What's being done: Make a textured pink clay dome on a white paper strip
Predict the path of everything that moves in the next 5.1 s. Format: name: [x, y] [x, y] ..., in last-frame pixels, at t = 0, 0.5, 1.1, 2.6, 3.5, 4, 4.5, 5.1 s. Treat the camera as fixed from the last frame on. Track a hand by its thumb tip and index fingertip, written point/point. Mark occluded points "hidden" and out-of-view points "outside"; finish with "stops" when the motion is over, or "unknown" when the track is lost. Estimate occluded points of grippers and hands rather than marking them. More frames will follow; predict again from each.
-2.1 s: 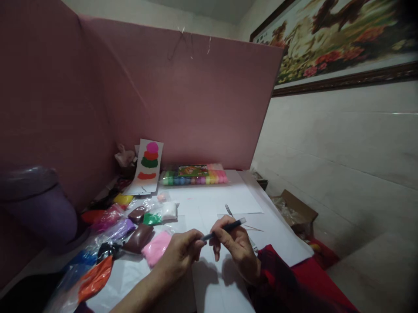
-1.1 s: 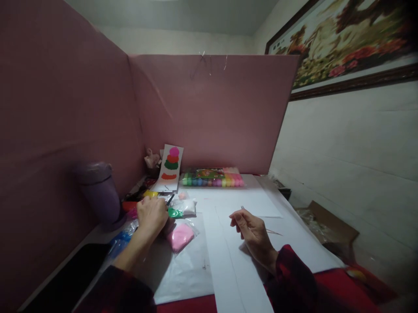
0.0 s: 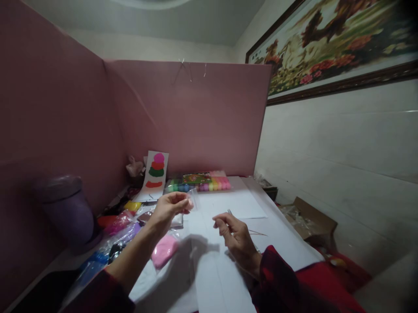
small clear bag of pale pink clay: [190, 203] [207, 230] [202, 227] [208, 230] [207, 236] [202, 232] stops
left hand: [192, 199]/[189, 199] [211, 236]/[208, 225] [206, 229]/[205, 224] [208, 234]/[209, 238] [204, 235]/[207, 230] [204, 227]/[206, 227] [208, 230]/[203, 225] [208, 230]/[203, 227]
right hand: [218, 221]/[213, 223] [216, 220]/[217, 229] [213, 223]/[214, 232] [211, 235]/[211, 244] [209, 235]/[206, 234] [208, 232]/[205, 234] [209, 228]/[211, 237] [208, 229]/[210, 227]

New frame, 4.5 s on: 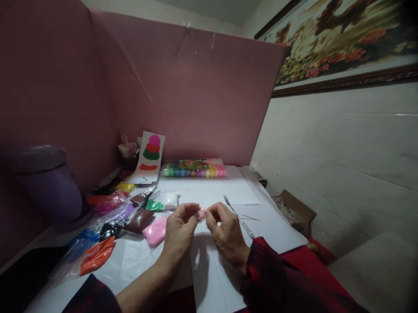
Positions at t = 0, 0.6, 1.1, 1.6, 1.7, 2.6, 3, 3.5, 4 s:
left hand: [205, 212]/[200, 208] [205, 212]/[200, 210] [204, 218]/[195, 207] [204, 213]/[201, 214] [206, 214]/[201, 217] [203, 209]/[196, 199] [202, 208]/[197, 201] [200, 206]/[194, 200] [203, 212]/[198, 208]
right hand: [206, 211]/[208, 220] [205, 211]/[207, 210] [211, 220]/[207, 213] [212, 216]/[206, 213] [212, 214]/[206, 215] [216, 202]/[211, 202] [205, 214]/[207, 214] [211, 204]/[213, 207] [213, 202]/[212, 214]

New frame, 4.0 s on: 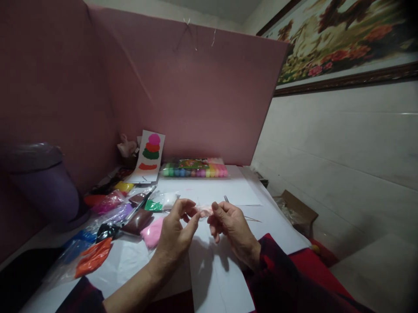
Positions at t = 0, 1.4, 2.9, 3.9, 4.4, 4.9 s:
small clear bag of pale pink clay: [204, 211] [204, 214] [202, 219] [202, 221] [200, 227] [202, 227]
left hand: [203, 213]/[197, 209] [199, 213]/[199, 219] [197, 218]/[202, 220] [192, 207]/[195, 208] [197, 221]/[200, 228] [197, 223]/[201, 226]
right hand: [213, 203]/[212, 215] [206, 213]/[211, 215] [209, 223]/[207, 224] [214, 230]/[202, 229] [208, 232]/[200, 239] [212, 228]/[202, 234]

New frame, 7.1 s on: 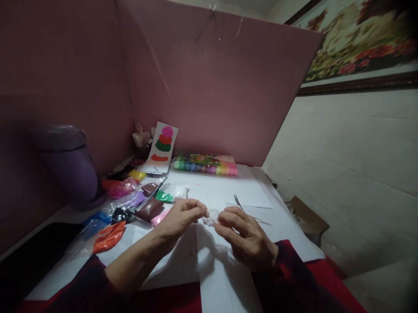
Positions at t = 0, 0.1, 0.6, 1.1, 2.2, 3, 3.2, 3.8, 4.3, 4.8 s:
small clear bag of pale pink clay: [211, 218] [211, 218] [209, 224] [216, 215] [211, 206] [217, 210] [221, 209] [217, 216] stops
left hand: [208, 208]/[208, 214] [209, 206]/[210, 208] [205, 217]/[206, 223] [212, 214]/[215, 207] [208, 205]/[200, 208] [206, 211]/[201, 216] [208, 208]/[207, 211] [205, 216]/[211, 222] stops
right hand: [226, 230]/[214, 232] [226, 229]/[214, 232] [216, 239]/[211, 243] [226, 215]/[226, 215] [220, 208]/[217, 210] [216, 212]/[223, 219] [219, 208]/[225, 218] [214, 218]/[218, 226] [214, 217]/[219, 226] [212, 221]/[219, 230]

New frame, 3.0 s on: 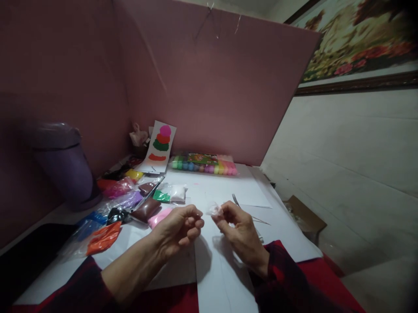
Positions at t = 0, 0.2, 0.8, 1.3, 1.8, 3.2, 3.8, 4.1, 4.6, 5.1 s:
left hand: [203, 211]/[199, 217] [205, 208]/[205, 211] [202, 217]/[209, 222] [202, 217]/[208, 220] [202, 216]/[207, 221] [201, 195]/[202, 204] [210, 208]/[208, 205] [194, 190]/[205, 199] [206, 202]/[206, 212] [209, 206]/[206, 216]
right hand: [214, 213]/[220, 220] [216, 208]/[223, 219] [211, 219]/[215, 226] [211, 218]/[216, 226] [209, 221]/[216, 230] [217, 210]/[216, 219] [208, 226]/[211, 228] [209, 224]/[213, 225] [216, 219]/[215, 213] [222, 214]/[222, 210]

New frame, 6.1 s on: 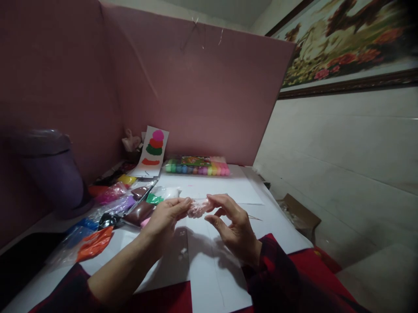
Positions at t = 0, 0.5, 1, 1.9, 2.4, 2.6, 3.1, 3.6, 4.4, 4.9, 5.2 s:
small clear bag of pale pink clay: [199, 208] [206, 204] [203, 204] [199, 206] [201, 208] [201, 207] [206, 213] [210, 216] [209, 210] [207, 208] [205, 202]
left hand: [196, 199]/[199, 205] [195, 196]/[202, 202] [198, 197]/[202, 205] [195, 202]/[194, 210] [202, 206]/[205, 208] [202, 208]/[204, 208] [204, 209]/[200, 215] [205, 209]/[207, 220] [207, 206]/[217, 207] [207, 205]/[217, 204] [203, 207]/[209, 204]
right hand: [209, 214]/[207, 198] [218, 198]/[216, 204] [215, 199]/[213, 207] [212, 205]/[212, 207] [216, 200]/[210, 205] [207, 209]/[203, 207] [211, 214]/[209, 220] [210, 218]/[204, 220] [214, 207]/[218, 209] [222, 199]/[222, 202] [227, 194]/[224, 197]

